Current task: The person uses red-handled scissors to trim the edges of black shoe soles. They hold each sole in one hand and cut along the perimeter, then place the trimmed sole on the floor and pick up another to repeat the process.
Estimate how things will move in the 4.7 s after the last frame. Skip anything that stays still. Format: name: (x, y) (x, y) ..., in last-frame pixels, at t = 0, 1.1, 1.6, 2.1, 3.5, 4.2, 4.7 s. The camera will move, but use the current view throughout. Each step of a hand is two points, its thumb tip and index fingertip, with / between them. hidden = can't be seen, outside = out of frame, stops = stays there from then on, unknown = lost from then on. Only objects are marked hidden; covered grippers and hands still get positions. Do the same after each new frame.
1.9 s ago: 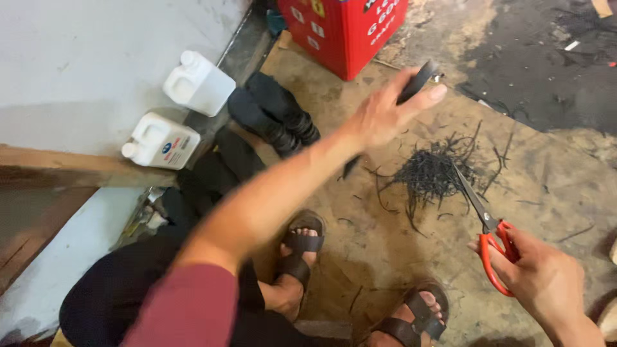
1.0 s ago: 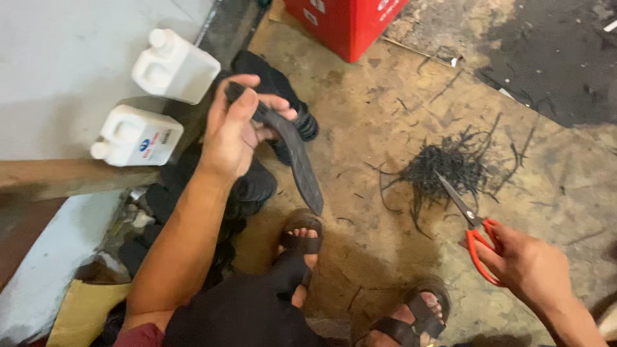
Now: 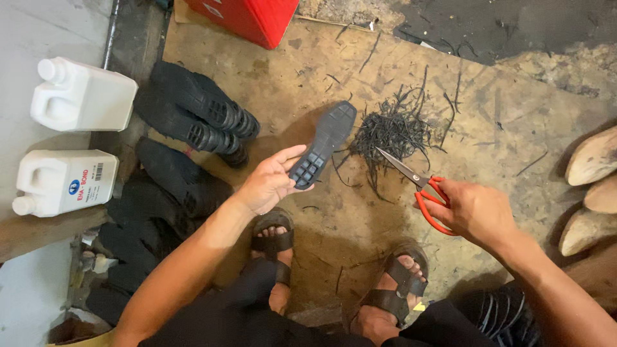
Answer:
red-handled scissors: (422, 183) (410, 180) (409, 180) (399, 184) (437, 161) (403, 162) (393, 177)
black rubber shoe sole: (323, 145) (315, 68) (315, 68) (315, 68) (315, 68) (192, 71) (133, 119)
stack of black shoe soles: (191, 128) (191, 128) (191, 128) (191, 130) (357, 73) (315, 64) (315, 64)
black rubber shoe sole: (177, 118) (177, 118) (177, 118) (178, 115) (364, 40) (321, 32) (321, 32)
left hand: (292, 183)/(306, 148) (280, 150)/(272, 127) (174, 140)/(160, 131) (144, 100)/(172, 111) (354, 40)/(337, 51) (190, 86)/(187, 87) (175, 90)/(149, 56)
right hand: (422, 204)/(442, 195) (411, 200)/(422, 179) (409, 199)/(430, 190) (398, 203)/(415, 193) (437, 177)/(450, 167) (403, 179)/(417, 170) (391, 199)/(409, 192)

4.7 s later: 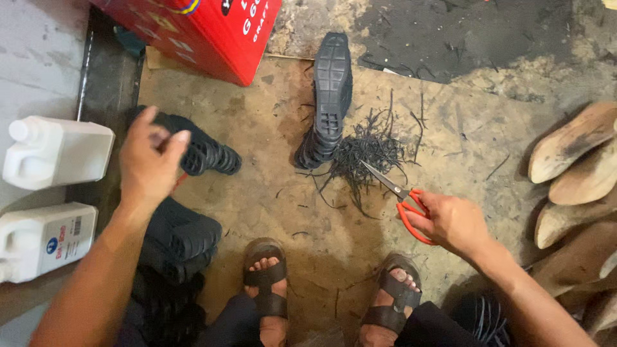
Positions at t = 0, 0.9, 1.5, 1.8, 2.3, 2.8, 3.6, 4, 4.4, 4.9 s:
red-handled scissors: (403, 195) (382, 216) (372, 256) (338, 263) (363, 280) (392, 270) (382, 295) (390, 316) (397, 321) (398, 318)
stack of black shoe soles: (326, 114) (331, 120) (325, 149) (318, 166) stops
black rubber shoe sole: (331, 87) (330, 94) (324, 119) (305, 121) (317, 142) (336, 191) (353, 307) (344, 306) (320, 313) (312, 320)
left hand: (188, 139)/(158, 110) (330, 147)/(329, 127) (322, 169)/(324, 151) (309, 172)/(311, 155) (299, 158)/(302, 148) (275, 186)/(267, 146) (316, 260)/(329, 237) (321, 279)/(334, 254) (309, 286)/(325, 224) (302, 291)/(320, 234)
right hand: (406, 216)/(420, 207) (386, 237)/(402, 230) (373, 280)/(390, 266) (341, 289)/(360, 277) (364, 306)/(380, 293) (394, 294)/(412, 287) (362, 337)/(392, 295) outside/(403, 326) outside/(426, 346) outside/(430, 342)

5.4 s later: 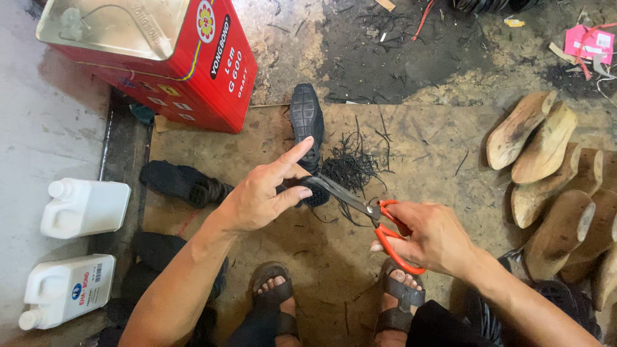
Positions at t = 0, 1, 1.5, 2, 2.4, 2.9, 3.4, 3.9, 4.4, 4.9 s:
red-handled scissors: (374, 212) (368, 207) (362, 204) (372, 212) (369, 217) (361, 212) (362, 210) (360, 206) (366, 209) (361, 198)
black rubber shoe sole: (309, 191) (303, 144) (299, 165) (300, 157) (322, 164) (292, 164) (306, 177) (311, 180) (311, 176) (320, 186)
left hand: (305, 196)/(310, 139) (296, 175)/(297, 161) (318, 196)/(318, 183) (317, 203)/(320, 172) (320, 189)/(315, 147) (305, 181)/(310, 167) (318, 197)/(324, 181) (322, 202)/(330, 187) (296, 167)/(301, 153) (314, 184)/(316, 167)
right hand: (378, 246)/(398, 224) (361, 234)/(385, 224) (350, 240)/(375, 214) (365, 242)/(384, 221) (364, 236)/(367, 228) (354, 238)/(378, 226) (356, 236)/(371, 221) (356, 231)/(369, 218) (358, 230)/(370, 228) (352, 227)/(377, 217)

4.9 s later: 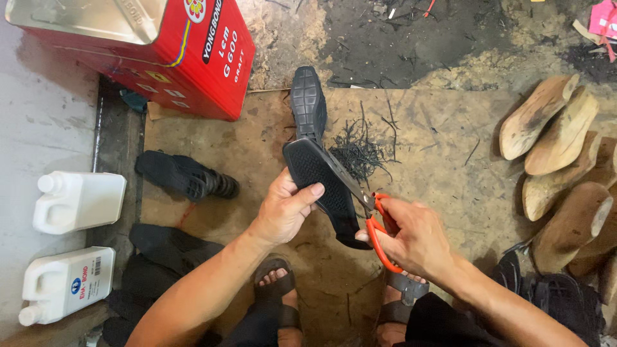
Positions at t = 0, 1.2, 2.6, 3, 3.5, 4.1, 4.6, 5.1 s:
red-handled scissors: (370, 203) (374, 206) (384, 222) (381, 226) (376, 213) (401, 197) (380, 204) (382, 216)
black rubber shoe sole: (326, 191) (319, 190) (316, 203) (317, 210) (346, 238) (338, 188) (303, 162) (291, 157)
left hand: (320, 189)/(322, 170) (311, 193)/(321, 175) (309, 207)/(322, 194) (312, 215)/(325, 204) (341, 240)/(355, 215) (329, 210)/(335, 180) (307, 185)/(307, 162) (298, 182)/(301, 159)
right hand: (360, 235)/(388, 224) (367, 239)/(386, 221) (383, 257)/(407, 239) (380, 259)/(406, 243) (364, 242)/(370, 232) (379, 227)/(381, 214) (366, 235)/(394, 220) (376, 250)/(394, 224)

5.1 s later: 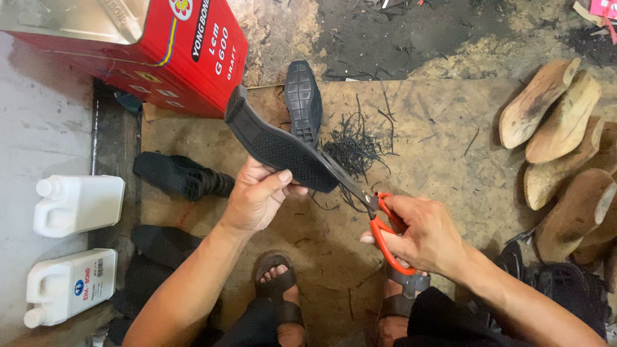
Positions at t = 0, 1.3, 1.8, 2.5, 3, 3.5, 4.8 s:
red-handled scissors: (373, 204) (372, 206) (366, 219) (363, 202) (376, 196) (371, 193) (378, 197)
black rubber shoe sole: (278, 147) (289, 165) (315, 185) (314, 195) (238, 111) (245, 154) (245, 154)
black rubber shoe sole: (302, 104) (302, 104) (302, 104) (302, 104) (302, 104) (302, 104) (300, 152)
left hand: (285, 173)/(287, 149) (293, 191)/(300, 172) (288, 174)/(294, 136) (310, 191)/(315, 173) (239, 150)/(235, 137) (283, 176)/(274, 150) (302, 180)/(301, 144)
right hand: (367, 239)/(386, 213) (367, 238)/(392, 221) (370, 239)/(375, 229) (356, 232)/(374, 213) (371, 218)/(384, 214) (365, 215)/(379, 214) (370, 219)/(381, 209)

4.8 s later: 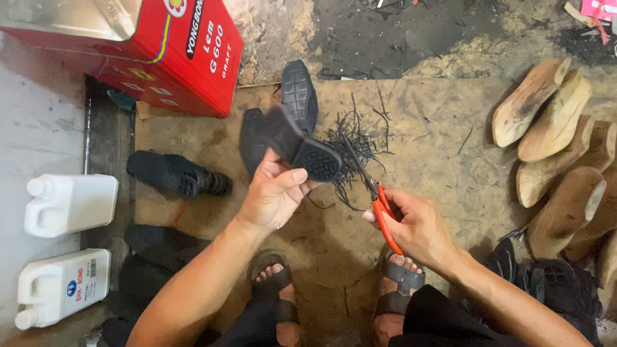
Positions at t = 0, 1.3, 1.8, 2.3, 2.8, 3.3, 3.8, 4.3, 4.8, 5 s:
red-handled scissors: (375, 193) (370, 212) (363, 213) stops
black rubber shoe sole: (298, 147) (266, 139) (259, 167) (293, 159) (291, 165) (299, 178) (317, 194) (319, 196) (321, 188) (319, 183)
left hand: (300, 176)/(299, 140) (288, 192)/(292, 157) (300, 193)/(301, 177) (308, 187)/(311, 173) (304, 188)/(310, 170) (314, 202)/(323, 187) (328, 219)/(341, 208) (329, 220)/(343, 209) (331, 211)/(340, 199) (292, 172)/(297, 151)
right hand: (367, 214)/(378, 204) (366, 246)/(385, 225) (359, 247)/(373, 221) (357, 243)/(374, 225) (358, 245)/(369, 223) (358, 244)/(374, 230) (358, 240)/(366, 221) (359, 236)/(365, 220) (355, 242)/(360, 230) (359, 239)/(365, 225)

